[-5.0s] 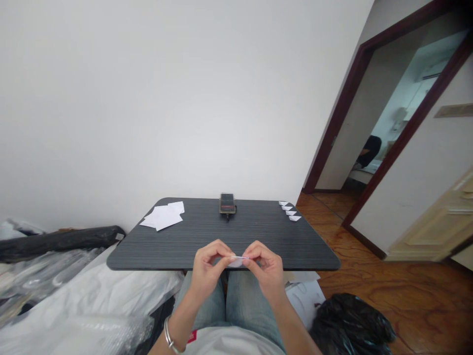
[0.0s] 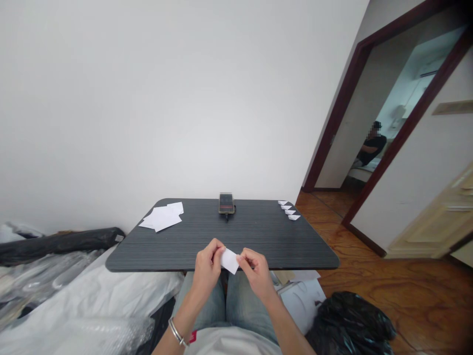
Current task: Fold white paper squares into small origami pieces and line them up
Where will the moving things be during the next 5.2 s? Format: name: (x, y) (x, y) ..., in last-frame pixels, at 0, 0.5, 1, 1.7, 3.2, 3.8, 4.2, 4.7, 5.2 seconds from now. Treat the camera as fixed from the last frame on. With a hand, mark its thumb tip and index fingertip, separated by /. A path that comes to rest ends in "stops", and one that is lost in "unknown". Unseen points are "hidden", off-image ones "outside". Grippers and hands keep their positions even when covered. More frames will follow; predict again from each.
white origami paper: (230, 260) (234, 251) (227, 255) (230, 252) (231, 257) (233, 257) (233, 254) (233, 248) (232, 248)
left hand: (223, 248)/(224, 256) (223, 244)/(226, 246) (226, 247)/(227, 250) (232, 251)/(232, 244) (233, 256)/(235, 255) (233, 259)/(236, 264) (231, 254)/(225, 251) (234, 249)/(230, 257) (233, 248)/(228, 256)
right hand: (238, 256)/(245, 270) (244, 252)/(247, 268) (241, 253)/(234, 262) (241, 254)/(239, 249) (239, 258)/(239, 258) (239, 255)/(237, 263) stops

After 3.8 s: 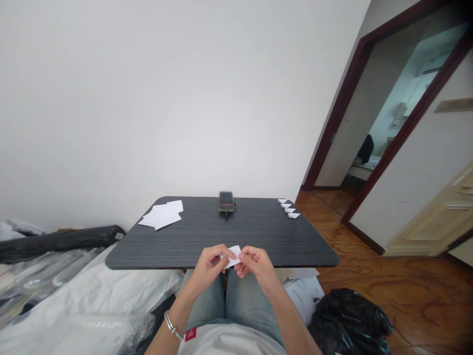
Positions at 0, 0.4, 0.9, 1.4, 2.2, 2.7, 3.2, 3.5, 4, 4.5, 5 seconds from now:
left hand: (232, 257)/(236, 262) (231, 252)/(225, 249) (234, 247)/(229, 255) (232, 246)/(227, 255) (233, 246)/(228, 255) (233, 246)/(228, 256) (235, 247)/(229, 256) (235, 247)/(228, 253) (235, 246)/(230, 254) (234, 245)/(230, 252) (237, 249)/(232, 252)

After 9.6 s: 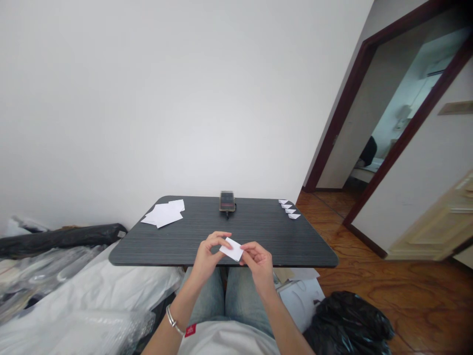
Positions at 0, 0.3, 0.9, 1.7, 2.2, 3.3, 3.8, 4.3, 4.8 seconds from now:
left hand: (232, 249)/(232, 251) (221, 236)/(223, 228) (230, 245)/(235, 247) (235, 250)/(232, 254) (232, 247)/(228, 255) (232, 243)/(227, 251) (233, 245)/(227, 254) (235, 249)/(230, 245) (234, 249)/(230, 244)
right hand: (241, 250)/(241, 250) (243, 251)/(241, 249) (241, 255)/(238, 257) (240, 252)/(239, 258) (237, 251)/(235, 256) (237, 250)/(235, 256) (234, 251)/(233, 258) (238, 249)/(238, 259) (237, 248)/(238, 258)

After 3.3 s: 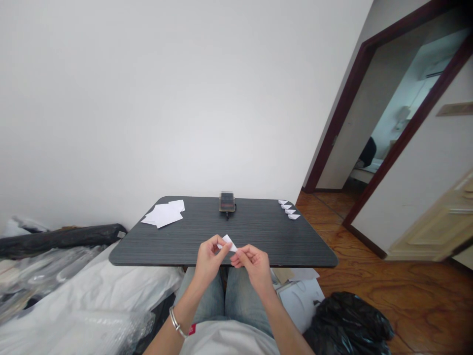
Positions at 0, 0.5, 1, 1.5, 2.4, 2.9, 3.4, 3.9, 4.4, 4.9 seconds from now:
white origami paper: (228, 244) (228, 244) (231, 244) (231, 244) (231, 245) (231, 246) (230, 245) (231, 250) stops
left hand: (232, 243)/(227, 251) (233, 245)/(227, 254) (235, 249)/(229, 245) (234, 249)/(229, 245) (237, 250)/(230, 243) (233, 251)/(229, 243) (236, 248)/(231, 248) (239, 255)/(234, 248) (238, 250)/(234, 260) (240, 254)/(235, 262)

